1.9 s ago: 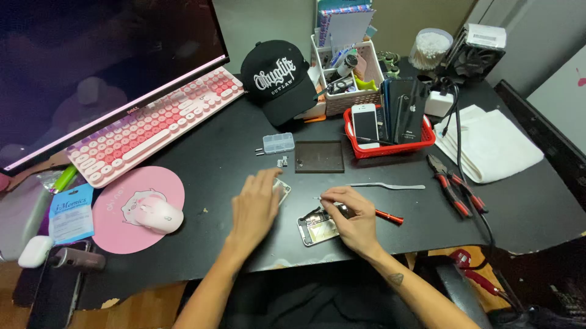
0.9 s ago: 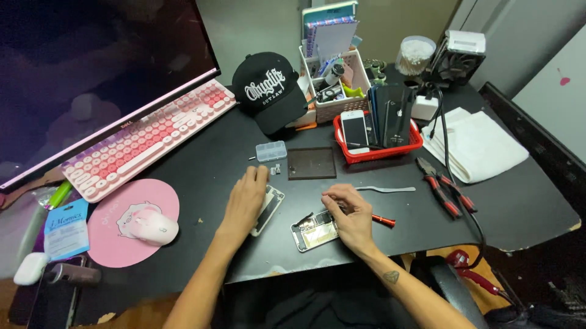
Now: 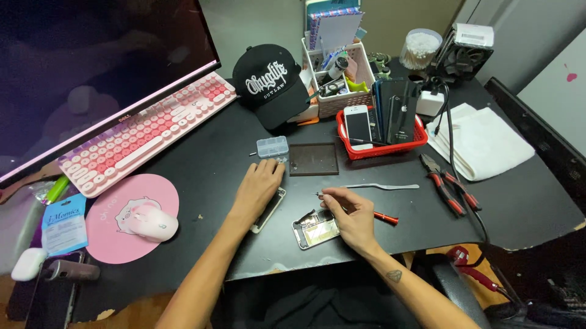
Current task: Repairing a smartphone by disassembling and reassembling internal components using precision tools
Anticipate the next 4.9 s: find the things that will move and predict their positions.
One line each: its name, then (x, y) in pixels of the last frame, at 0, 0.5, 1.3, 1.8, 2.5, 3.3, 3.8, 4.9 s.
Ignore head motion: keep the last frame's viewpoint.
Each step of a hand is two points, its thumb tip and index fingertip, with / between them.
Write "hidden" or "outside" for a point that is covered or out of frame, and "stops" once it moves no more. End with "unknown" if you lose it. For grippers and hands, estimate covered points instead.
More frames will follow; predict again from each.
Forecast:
tiny metal phone part: (320, 194) (318, 195) (319, 195) (313, 203) (310, 207) (310, 207) (308, 210) (309, 216)
left hand: (273, 175)/(279, 170) (267, 177)/(267, 174) (296, 199)/(303, 196) (300, 208)/(301, 205) (297, 208)/(301, 206) (305, 217)/(297, 209) (307, 217)/(300, 212) (310, 220)/(306, 220)
right hand: (326, 196)/(324, 189) (324, 197)/(322, 190) (325, 197)/(321, 192) (318, 203)/(314, 200) (315, 206)/(311, 205) (316, 205)/(313, 204) (312, 209)/(310, 209) (312, 210)/(316, 224)

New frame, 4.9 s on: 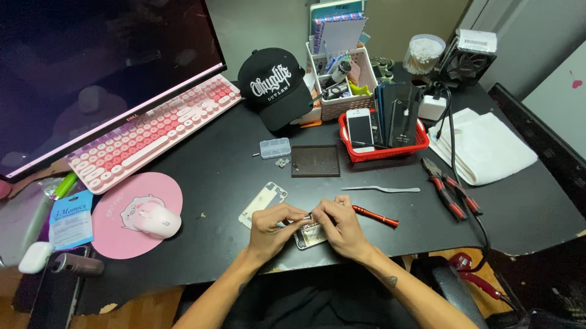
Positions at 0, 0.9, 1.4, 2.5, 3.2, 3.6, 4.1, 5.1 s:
tiny metal phone part: (309, 215) (308, 215) (308, 214) (311, 213) (299, 222) stops
left hand: (310, 219)/(306, 219) (307, 216)/(303, 217) (306, 216)/(302, 218) (307, 214)/(310, 214) (302, 261)/(293, 216) (305, 257)/(291, 216) stops
right hand: (313, 210)/(316, 224) (312, 212)/(313, 219) (312, 213)/(313, 218) (315, 211)/(325, 229) (305, 223)/(302, 215) (300, 222)/(296, 216) (299, 224)/(293, 217) (303, 222)/(298, 221)

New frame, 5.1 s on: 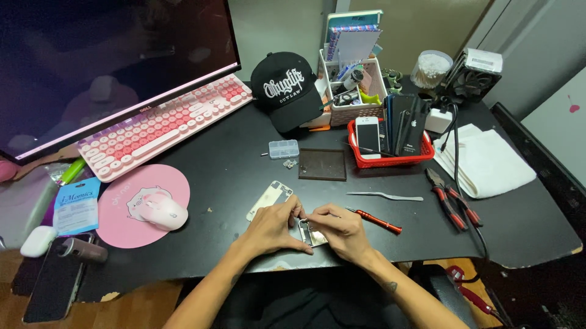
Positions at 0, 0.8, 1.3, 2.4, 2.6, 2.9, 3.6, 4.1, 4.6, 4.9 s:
opened smartphone body: (315, 235) (316, 235) (316, 235) (329, 228) stops
curved metal tweezers: (387, 196) (387, 196) (387, 196) (387, 196) (384, 196) (378, 186) (345, 218) stops
left hand: (310, 255)/(295, 218) (309, 254)/(295, 218) (309, 253)/(294, 218) (261, 189)/(255, 185) (285, 197)/(275, 184) (313, 260)/(298, 222) (312, 250)/(292, 223) stops
right hand: (310, 222)/(306, 221) (309, 225)/(308, 222) (314, 219)/(306, 218) (372, 193)/(370, 189) (391, 203)/(391, 194) (386, 190)/(381, 189) (355, 217)/(349, 217) (354, 215)/(346, 214) stops

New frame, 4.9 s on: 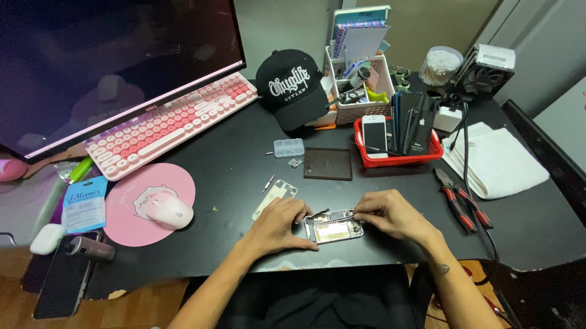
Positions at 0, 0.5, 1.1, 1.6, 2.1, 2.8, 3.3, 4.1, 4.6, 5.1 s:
opened smartphone body: (333, 227) (334, 226) (334, 227) (334, 227) (334, 228) (334, 227) (334, 228) (324, 229) (316, 230) (313, 230)
curved metal tweezers: (346, 218) (347, 217) (348, 215) (345, 216) (345, 217) (344, 216) (346, 216) (374, 191) stops
right hand: (356, 217)/(348, 216) (357, 216)/(347, 216) (361, 213)/(351, 212) (356, 215)/(347, 212) (355, 214)/(346, 211) (355, 213)/(345, 211) (355, 214)/(348, 212) (327, 223)/(326, 222) (318, 226)/(318, 224) (316, 227)/(319, 224)

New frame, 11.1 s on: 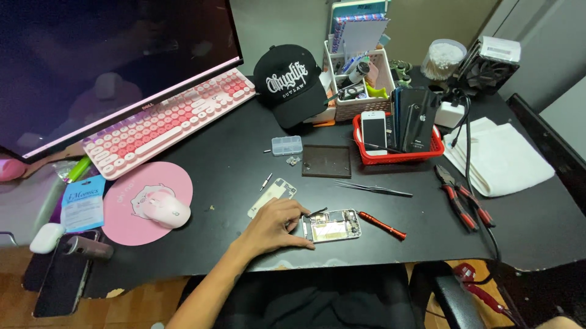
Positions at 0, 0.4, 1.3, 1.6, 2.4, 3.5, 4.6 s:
opened smartphone body: (332, 226) (333, 227) (330, 231) (326, 238) (330, 237) (312, 248) (309, 245)
red precision screwdriver: (381, 225) (381, 225) (381, 225) (381, 225) (360, 196) (358, 193) (352, 214)
left hand: (313, 247)/(288, 231) (315, 247)/(289, 232) (309, 249)/(292, 225) (305, 254)/(303, 220) (347, 266)/(323, 207) (330, 226)/(331, 223) (321, 224)/(325, 226)
right hand: (524, 240)/(506, 219) (542, 244)/(523, 226) unknown

